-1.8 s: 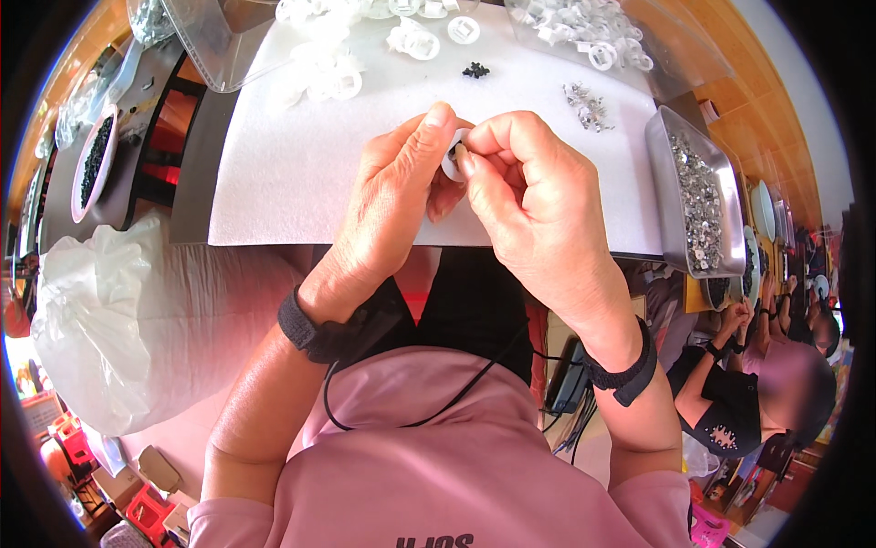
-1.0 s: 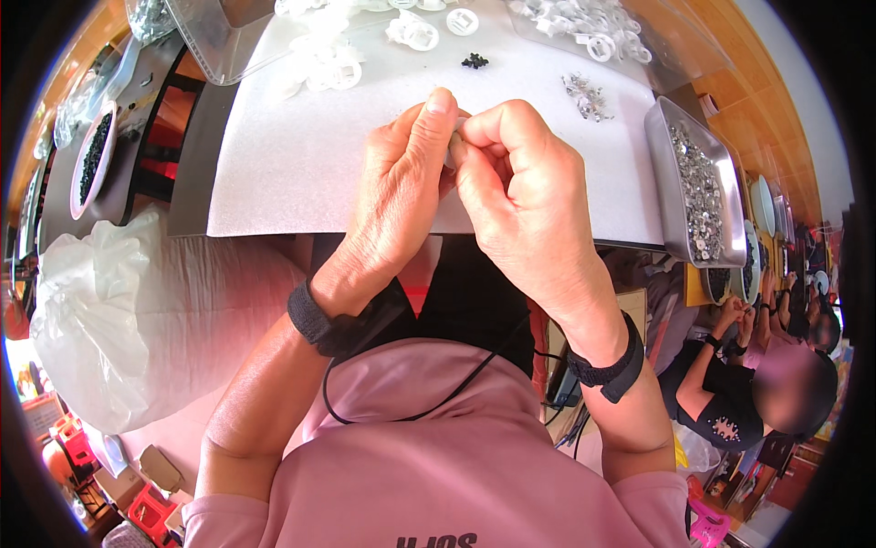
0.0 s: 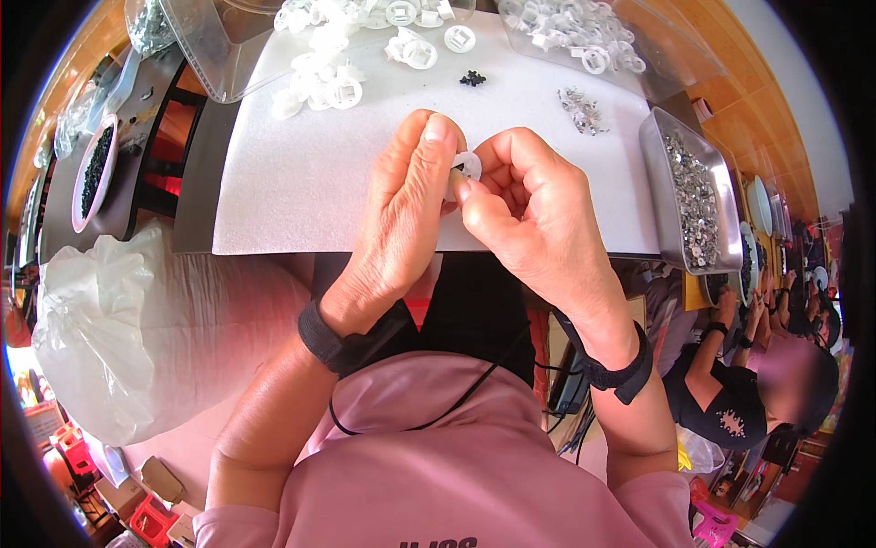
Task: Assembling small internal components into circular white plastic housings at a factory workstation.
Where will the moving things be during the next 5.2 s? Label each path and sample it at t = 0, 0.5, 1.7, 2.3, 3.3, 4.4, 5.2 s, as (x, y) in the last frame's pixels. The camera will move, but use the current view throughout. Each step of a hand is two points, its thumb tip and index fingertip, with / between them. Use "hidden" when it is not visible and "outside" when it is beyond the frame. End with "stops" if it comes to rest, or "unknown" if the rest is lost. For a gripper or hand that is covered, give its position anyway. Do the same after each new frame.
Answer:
left hand: (446, 122)/(459, 164) (445, 115)/(459, 158) (442, 121)/(478, 150) (447, 134)/(469, 157) (456, 148)/(475, 142) (442, 145)/(423, 104) (450, 153)/(471, 150)
right hand: (459, 190)/(482, 178) (457, 184)/(480, 175) (458, 180)/(474, 157) (464, 199)/(494, 147) outside (369, 2)/outside outside

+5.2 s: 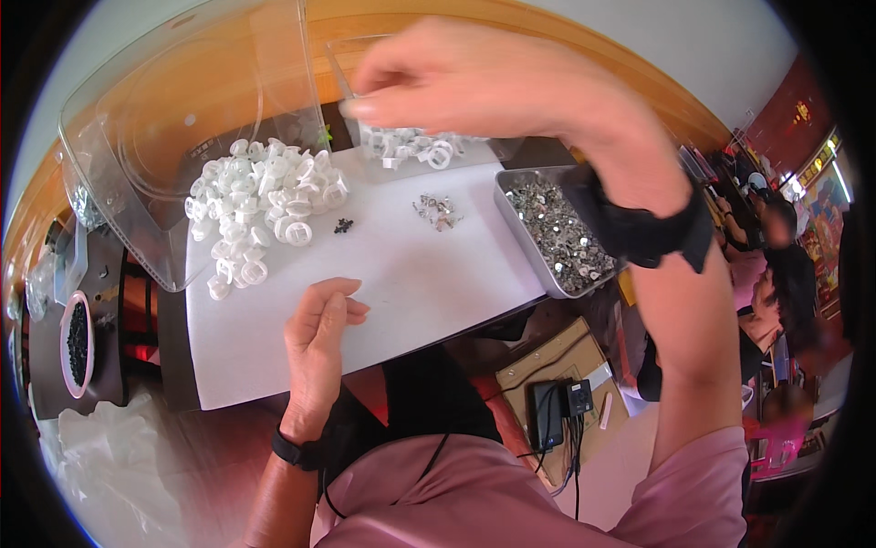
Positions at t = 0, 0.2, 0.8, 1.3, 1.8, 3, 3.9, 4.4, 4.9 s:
pink bowl of black parts: (77, 342) (77, 342) (77, 342) (78, 340) (79, 335) (83, 367) (319, 349) (329, 353) (340, 357)
small cluster of black parts: (342, 226) (342, 226) (342, 226) (342, 226) (344, 228) (367, 250) hidden hidden hidden
handful of black plastic parts: hidden hidden hidden hidden hidden hidden hidden (315, 329) (330, 292)
left hand: (340, 299)/(357, 289) (359, 299)/(375, 299) (91, 362)/(94, 355) (87, 372)/(87, 362) (85, 361)/(88, 359) (84, 448)/(87, 429) (249, 379)/(254, 383) (253, 391)/(255, 393) (270, 391)/(271, 394)
right hand: (369, 123)/(392, 115) (501, 126)/(498, 127) (388, 354)/(371, 314) (421, 364)/(414, 332) (351, 236)/(356, 225) (385, 238)/(377, 232) (329, 350)/(283, 288) (326, 324)/(306, 308) (334, 307)/(326, 293)

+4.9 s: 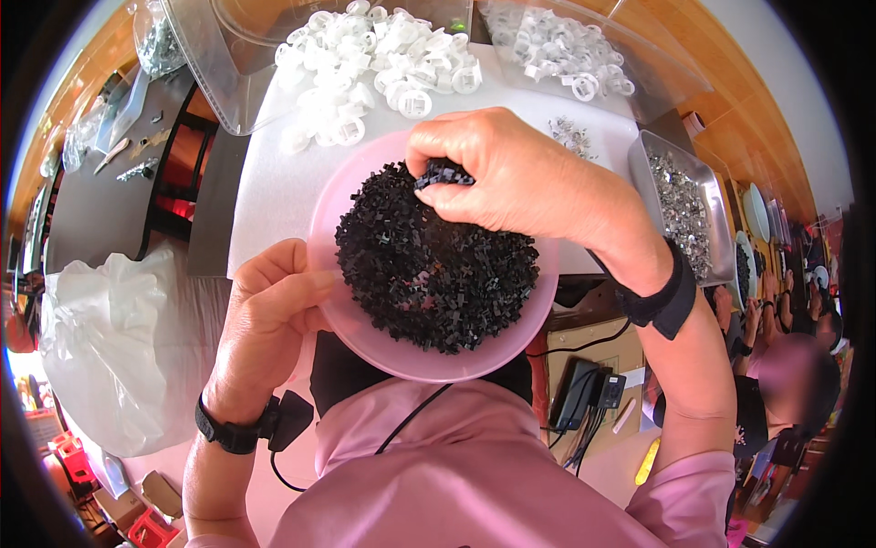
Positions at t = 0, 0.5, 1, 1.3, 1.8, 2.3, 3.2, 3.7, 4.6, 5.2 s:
pink bowl of black parts: (434, 255) (402, 277) (375, 272) (356, 269) (351, 265) (294, 248) (103, 203) (107, 197) (114, 189) (114, 189)
handful of black plastic parts: (443, 174) (483, 108) (469, 124) (465, 135) stops
handful of small metal parts: hidden hidden hidden hidden hidden hidden hidden hidden (691, 192) (597, 148)
left hand: (325, 273)/(324, 277) (285, 303)/(284, 307) (256, 303)/(262, 302) (239, 302)/(244, 298) (229, 300)/(238, 292) (170, 310)/(180, 283) (97, 240)/(104, 230) (105, 241)/(109, 234) (396, 248)/(416, 263) (538, 246)/(532, 265)
right hand: (440, 193)/(436, 174) (470, 124)/(475, 119) (454, 130)/(465, 123) (483, 124)/(481, 112) (492, 122)/(490, 120) (463, 155)/(460, 157) (723, 159)/(721, 172) (656, 218)/(661, 167) (684, 203)/(687, 192) (597, 166)/(600, 150)

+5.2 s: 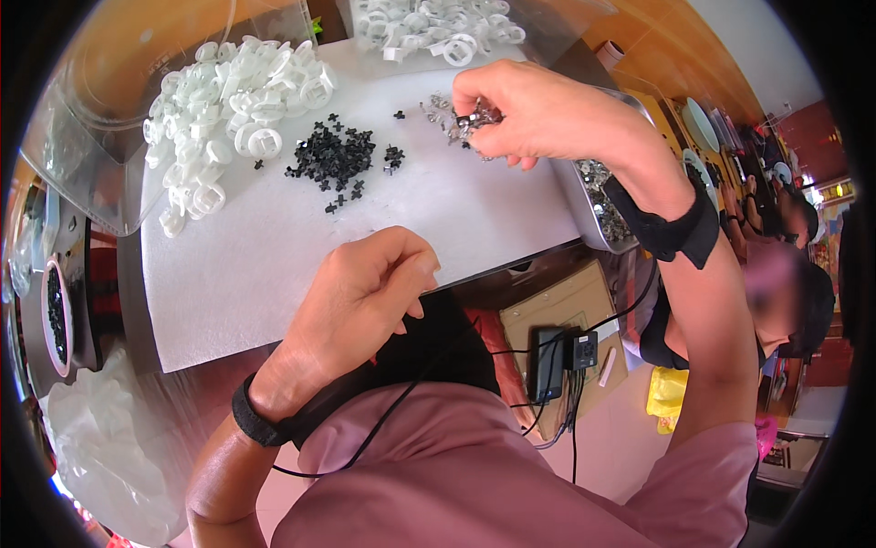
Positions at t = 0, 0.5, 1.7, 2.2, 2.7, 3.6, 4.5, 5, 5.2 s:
handful of small metal parts: (478, 121) (451, 145) stops
round white plastic housing: hidden (264, 143) (253, 144) (251, 235) (279, 240) (274, 241) (289, 237) stops
left hand: (427, 259)/(431, 277) (421, 259)/(429, 273) (426, 271)/(436, 277) (224, 231)/(280, 198) (241, 228)/(298, 211) (243, 234)/(269, 219) (255, 230)/(291, 223) stops
right hand: (484, 140)/(487, 119) (485, 128)/(481, 113) (270, 127)/(294, 119) (283, 209)/(324, 227) (312, 216)/(331, 237) outside (456, 188)/(466, 185) (448, 174)/(465, 173) (451, 182)/(466, 175)

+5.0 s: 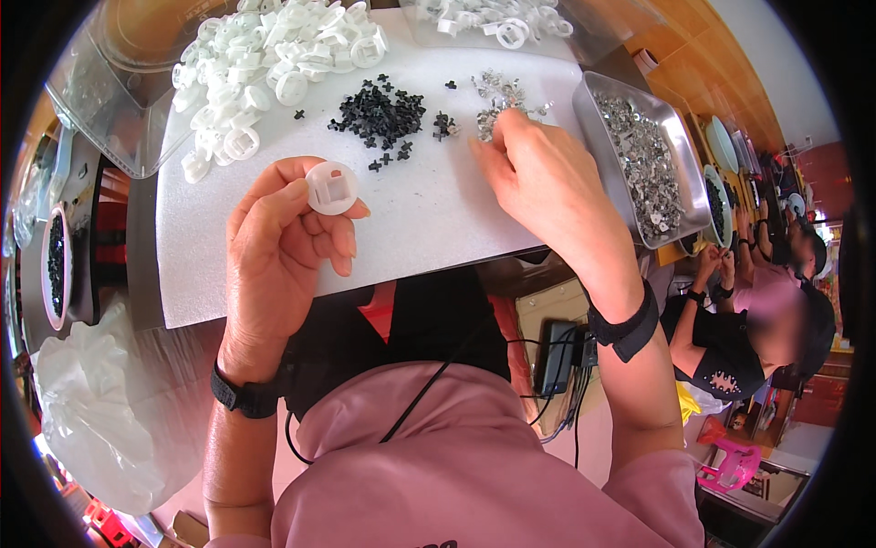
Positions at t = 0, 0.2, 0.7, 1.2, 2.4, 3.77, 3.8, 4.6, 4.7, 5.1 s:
round white plastic housing: (331, 188) (331, 188) (328, 187) (326, 187) (352, 200) stops
left hand: (292, 180)/(331, 178) (291, 179)/(330, 176) (288, 178)/(328, 176) (285, 177)/(326, 171) (315, 179)/(359, 180) (322, 181)/(358, 184) (321, 180)/(357, 182) (330, 188)/(361, 169) (327, 187)/(359, 169) (319, 184)/(359, 170)
right hand: (495, 150)/(511, 151) (496, 158)/(512, 153) (505, 153)/(501, 144) (510, 156)/(500, 146) (378, 207)/(380, 209) (372, 211)/(369, 208) (369, 208)/(367, 207) (369, 202)/(367, 219) (366, 201)/(367, 221) (360, 207)/(362, 223)

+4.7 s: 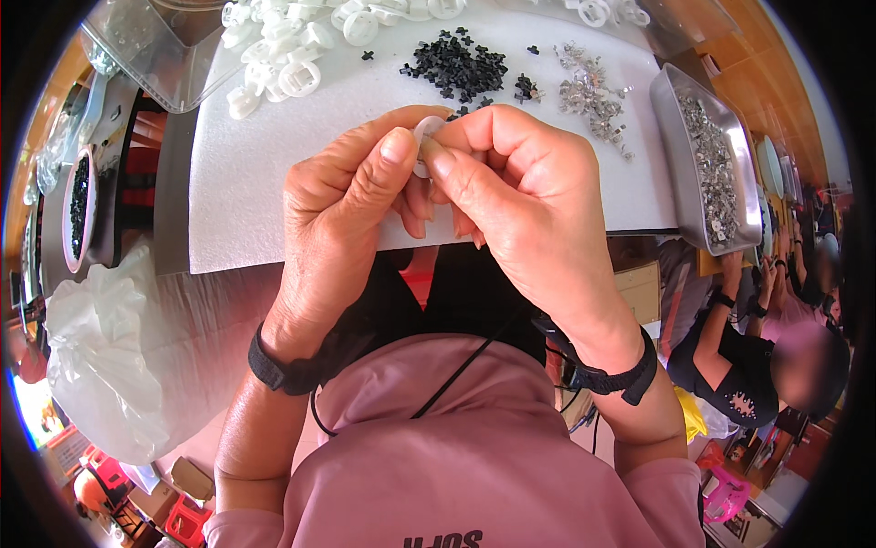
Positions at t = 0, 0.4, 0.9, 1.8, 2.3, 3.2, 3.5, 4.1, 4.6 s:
round white plastic housing: (428, 144) (428, 147) (427, 142) (423, 155) (423, 153) (412, 135) (417, 139) stops
small metal contact: (425, 147) (423, 147) (422, 149) (420, 154) (418, 153) (408, 136) (413, 139) stops
small black plastic insert: hidden hidden hidden hidden hidden hidden (455, 124) (492, 122) hidden
left hand: (405, 127)/(437, 117) (397, 123)/(437, 118) (406, 126)/(438, 119) (385, 118)/(447, 141) (383, 118)/(443, 139) (367, 100)/(433, 129) (373, 100)/(434, 137) (376, 104)/(436, 139) (378, 108)/(435, 141)
right hand: (447, 151)/(444, 173) (440, 155)/(438, 175) (444, 156)/(438, 167) (604, 85)/(600, 92) (541, 43)/(562, 52) (493, 98)/(494, 100) (484, 114)/(466, 124) (516, 99)/(482, 104) (486, 121)/(482, 125)

